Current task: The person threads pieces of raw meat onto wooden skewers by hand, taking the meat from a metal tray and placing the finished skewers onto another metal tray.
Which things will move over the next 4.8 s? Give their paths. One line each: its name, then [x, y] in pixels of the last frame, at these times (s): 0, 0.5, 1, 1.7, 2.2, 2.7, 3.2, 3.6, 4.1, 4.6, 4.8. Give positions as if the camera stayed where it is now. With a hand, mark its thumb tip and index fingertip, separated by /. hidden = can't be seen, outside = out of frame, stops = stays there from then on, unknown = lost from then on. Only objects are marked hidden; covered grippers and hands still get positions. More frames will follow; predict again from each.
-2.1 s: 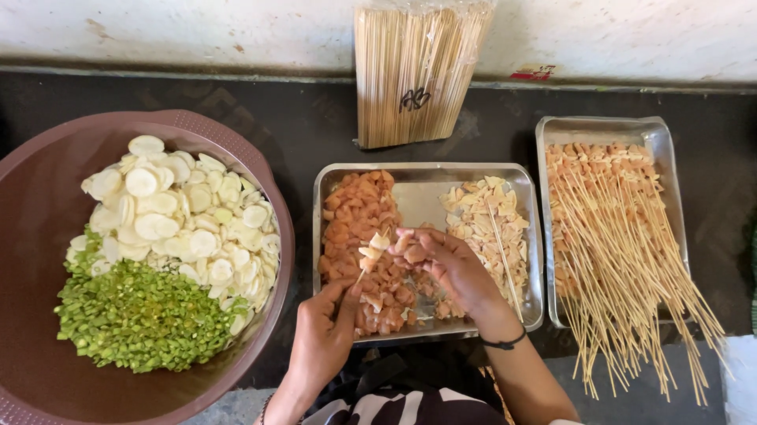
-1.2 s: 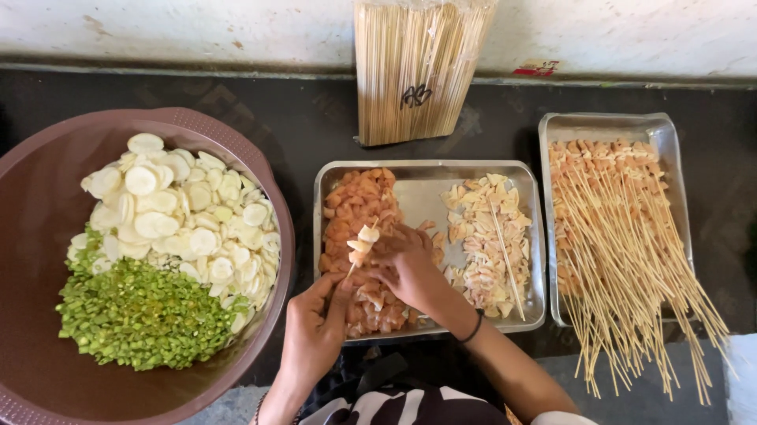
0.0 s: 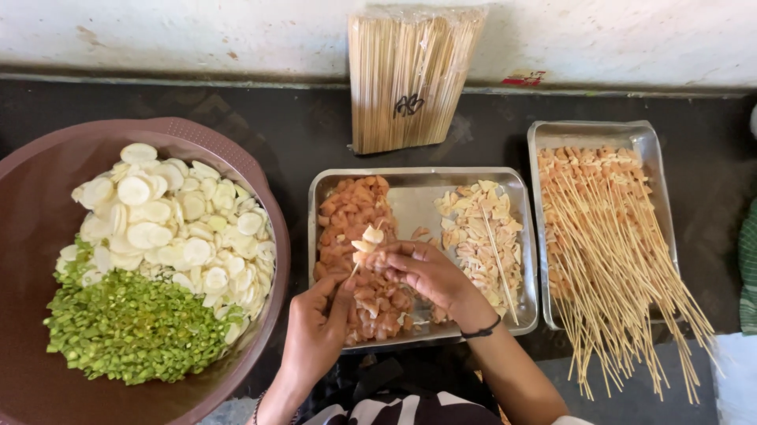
wooden skewer loaded with meat: [361, 259] [358, 264] [367, 268] [386, 276] [399, 281] [398, 281] [399, 283] [399, 278] [402, 279] stops
pink raw meat chunk: [386, 256] [384, 259] [388, 270] [424, 246] [432, 241] [429, 242] [423, 247] [424, 249] [423, 249] [428, 245] [433, 248]
left hand: [352, 284]/[362, 287] [349, 289]/[361, 290] [358, 292]/[368, 293] [374, 299]/[380, 303] [387, 304]/[391, 309] [387, 303]/[391, 302] [387, 306]/[394, 304] [387, 302]/[390, 296] [387, 303]/[387, 293] [391, 303]/[393, 290] [393, 304]/[395, 286]
right hand: [389, 256]/[375, 256] [381, 259]/[377, 274] [386, 282]/[387, 276] [428, 246]/[418, 244] [440, 244]/[434, 239] [434, 246]/[427, 245] [426, 256]/[421, 252] [446, 245]/[422, 237] [432, 254]/[418, 238] [411, 275]/[407, 239] [417, 266]/[405, 256]

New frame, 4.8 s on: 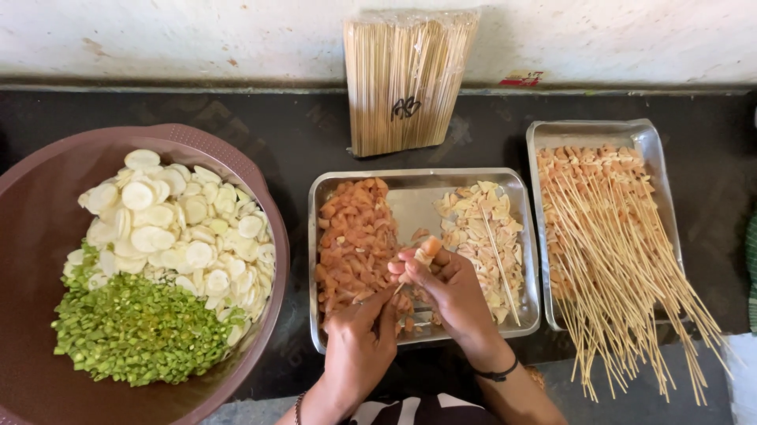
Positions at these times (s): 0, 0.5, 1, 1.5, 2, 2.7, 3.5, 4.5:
wooden skewer loaded with meat: [405, 279] [406, 275] [404, 272] [418, 258] [444, 211] [626, 165] hidden hidden
thin wooden skewer: [500, 267] [500, 267] [500, 267] [500, 267] [500, 267] [500, 267] [545, 217] [449, 232]
pink raw meat chunk: [431, 247] [431, 244] [429, 239] [443, 227] [465, 174] [605, 99] hidden hidden
left hand: [391, 302]/[393, 284] [390, 300]/[392, 283] [393, 293]/[392, 288] [408, 281]/[408, 276] [444, 234]/[449, 229] [473, 197]/[465, 164] [468, 210]/[455, 173] [443, 240]/[446, 241]
right hand: [414, 264]/[403, 255] [422, 261]/[405, 253] [417, 267]/[400, 248] [434, 249]/[419, 242] [485, 223]/[464, 211] [622, 170]/[619, 163] [534, 219]/[531, 215] [452, 249]/[453, 236]

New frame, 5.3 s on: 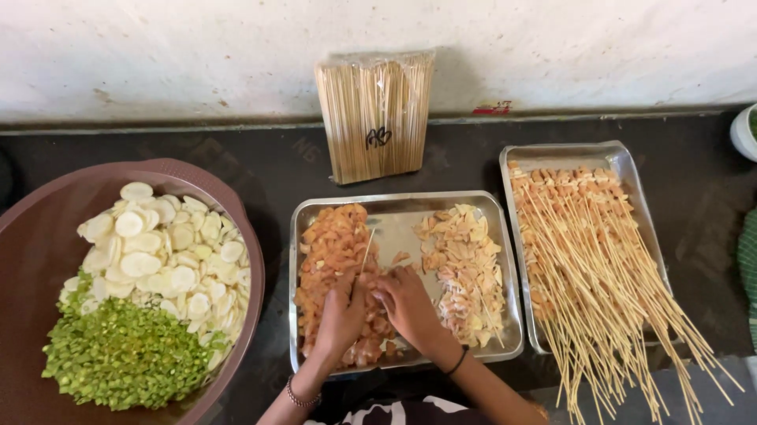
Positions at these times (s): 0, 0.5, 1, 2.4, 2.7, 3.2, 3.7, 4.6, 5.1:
thin wooden skewer: [361, 274] [350, 274] [361, 287] [373, 313] [373, 311] [376, 321] [375, 310] [378, 309] [376, 304]
small pink raw meat piece: hidden [379, 285] [410, 274] [426, 279] [426, 281] [421, 290] [417, 273] [433, 243] [422, 266]
left hand: [363, 279]/[367, 277] [354, 274]/[363, 271] [367, 288]/[370, 296] [381, 312]/[382, 307] [378, 315]/[379, 307] [380, 324]/[380, 327] [381, 312]/[383, 309] [381, 311]/[382, 308] [382, 305]/[380, 302]
right hand: [378, 297]/[371, 283] [385, 288]/[384, 287] [421, 267]/[402, 281] [429, 278]/[420, 281] [429, 280]/[419, 283] [421, 291]/[419, 299] [426, 278]/[412, 284] [445, 247]/[433, 237] [429, 270]/[422, 259]

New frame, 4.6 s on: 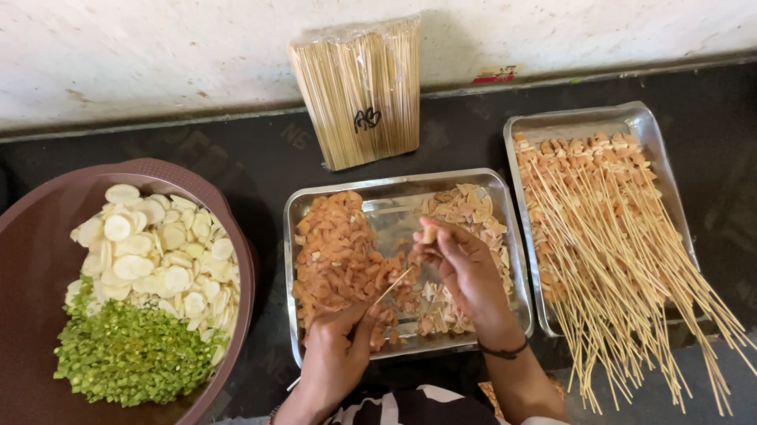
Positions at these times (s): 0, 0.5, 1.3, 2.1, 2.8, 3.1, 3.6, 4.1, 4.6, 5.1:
thin wooden skewer: [374, 305] [371, 300] [377, 301] [370, 286] [403, 297] [404, 297] [408, 299] [407, 290] stops
small pink raw meat piece: [429, 233] [420, 256] [423, 266] [403, 245] [417, 258] [413, 264] [419, 278] [417, 272] stops
left hand: [376, 308]/[378, 303] [376, 302]/[374, 298] [380, 307]/[380, 305] [374, 293]/[378, 295] [405, 301]/[416, 303] [406, 305]/[413, 324] [409, 306]/[417, 322] [404, 302]/[407, 304] [407, 305]/[408, 310] [412, 303]/[416, 306]
right hand: [442, 236]/[430, 226] [427, 261]/[420, 249] [429, 271]/[421, 265] [418, 249]/[396, 242] [429, 262]/[418, 270] [425, 268]/[415, 282] [437, 272]/[423, 295] [424, 267]/[403, 261] [441, 266]/[412, 269] [436, 261]/[410, 265]

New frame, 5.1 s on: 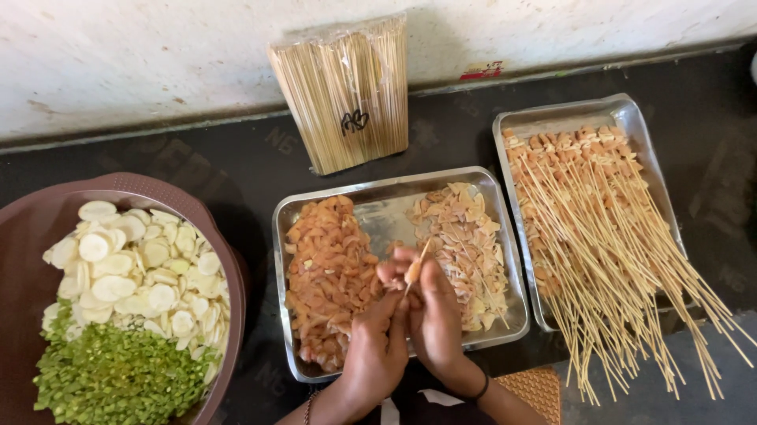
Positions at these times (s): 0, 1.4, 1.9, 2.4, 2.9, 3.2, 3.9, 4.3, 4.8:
small pink raw meat piece: [413, 272] [404, 277] [416, 284] [417, 286] stops
pale strip of chicken skin: hidden [476, 234] [457, 238] [441, 239] [449, 241] [446, 244] [430, 250] [437, 249] [443, 253]
right hand: [428, 262]/[402, 266] [479, 234]/[476, 230] [459, 252]/[460, 223] [440, 247]/[444, 224] [451, 246]/[453, 224] [447, 252]/[449, 223] [427, 273]/[431, 232] [442, 269]/[435, 239] [451, 258]/[449, 236]

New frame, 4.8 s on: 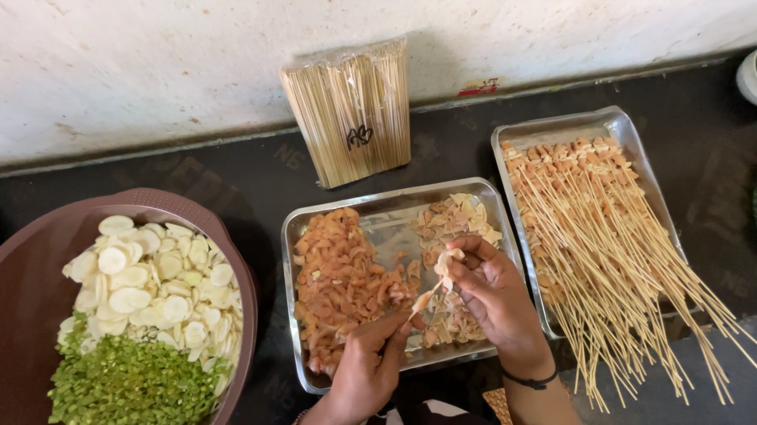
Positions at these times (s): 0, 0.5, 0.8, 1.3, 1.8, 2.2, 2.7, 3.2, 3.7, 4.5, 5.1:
thin wooden skewer: [410, 318] [416, 327] [415, 326] [411, 324] [406, 320] [409, 324] [415, 332] [412, 329] [408, 324] [412, 328] [413, 333]
small pink raw meat piece: [421, 302] [428, 315] [425, 314] [422, 311] [417, 306] [420, 311] [427, 321] [422, 316] [419, 311] [423, 315] [424, 321]
pale strip of chicken skin: [447, 264] [450, 282] [449, 279] [459, 278] [452, 279] [449, 280] [456, 293] [452, 290] [442, 293] [448, 292] [449, 298]
left hand: [406, 326]/[418, 320] [412, 334]/[422, 328] [410, 333]/[422, 330] [407, 332]/[419, 333] [402, 329]/[415, 321] [404, 331]/[418, 327] [410, 340]/[416, 331] [406, 336]/[418, 332] [403, 333]/[416, 329] [406, 336]/[418, 334] [408, 341]/[416, 331]
right hand: [456, 269]/[452, 247] [459, 292]/[447, 260] [449, 289]/[456, 261] [463, 282]/[465, 259] [453, 284]/[459, 266] [452, 283]/[448, 265] [461, 289]/[448, 272] [462, 289]/[460, 267] [452, 298]/[455, 289] [464, 285]/[462, 274] [460, 295]/[453, 284]

